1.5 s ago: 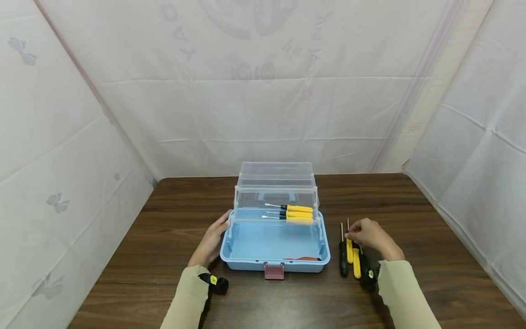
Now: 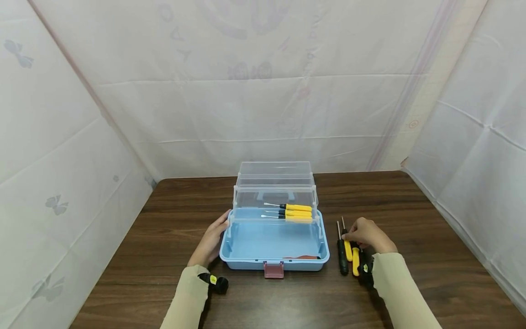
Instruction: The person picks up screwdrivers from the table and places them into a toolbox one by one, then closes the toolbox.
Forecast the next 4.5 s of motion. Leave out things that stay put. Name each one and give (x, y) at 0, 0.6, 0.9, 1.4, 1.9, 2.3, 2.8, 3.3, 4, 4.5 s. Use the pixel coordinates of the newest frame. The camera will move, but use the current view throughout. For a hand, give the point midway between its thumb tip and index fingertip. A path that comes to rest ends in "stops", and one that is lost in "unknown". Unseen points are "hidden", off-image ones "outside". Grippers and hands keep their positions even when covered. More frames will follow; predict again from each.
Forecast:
yellow-handled screwdriver: (347, 243) (346, 243) (347, 242) (347, 239) (347, 237) (349, 234) (350, 229) (348, 225) (347, 216) (344, 208)
right hand: (342, 241) (342, 241) (343, 240) (342, 239) (342, 236) (343, 234) (342, 230) (341, 225) (339, 215) (337, 206)

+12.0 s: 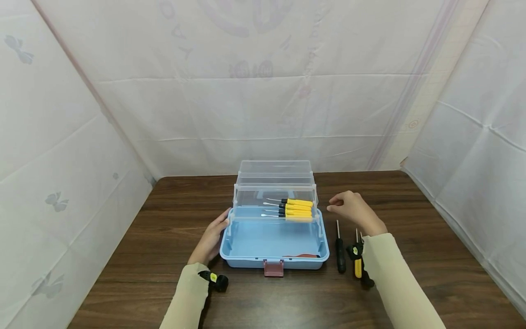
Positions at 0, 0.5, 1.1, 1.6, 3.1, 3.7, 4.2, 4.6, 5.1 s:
yellow-handled screwdriver: (358, 258) (358, 258) (358, 258) (358, 258) (353, 255) (348, 254) (348, 251) (349, 251) (351, 247)
right hand: (323, 207) (336, 221) (345, 235) (351, 242) (352, 253) (346, 254) (345, 251) (345, 250) (347, 246)

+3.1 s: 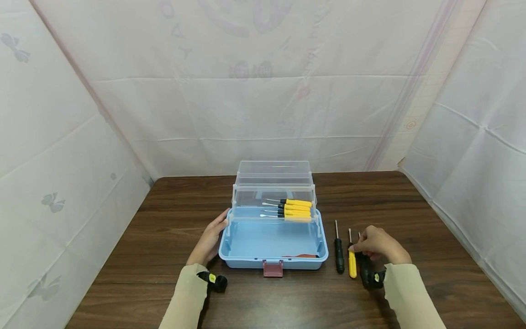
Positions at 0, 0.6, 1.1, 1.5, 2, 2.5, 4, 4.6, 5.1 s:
yellow-handled screwdriver: (352, 255) (347, 254) (347, 251) (348, 251) (350, 247) (351, 243) (350, 213) (342, 203) (330, 199)
right hand: (351, 253) (345, 254) (344, 251) (344, 250) (345, 246) (344, 242) (344, 214) (335, 205) (324, 200)

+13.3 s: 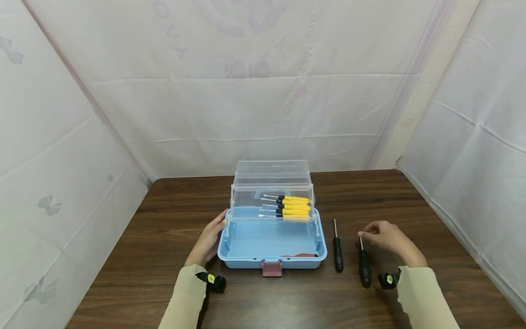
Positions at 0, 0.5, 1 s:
right hand: (357, 233) (358, 249) (357, 255)

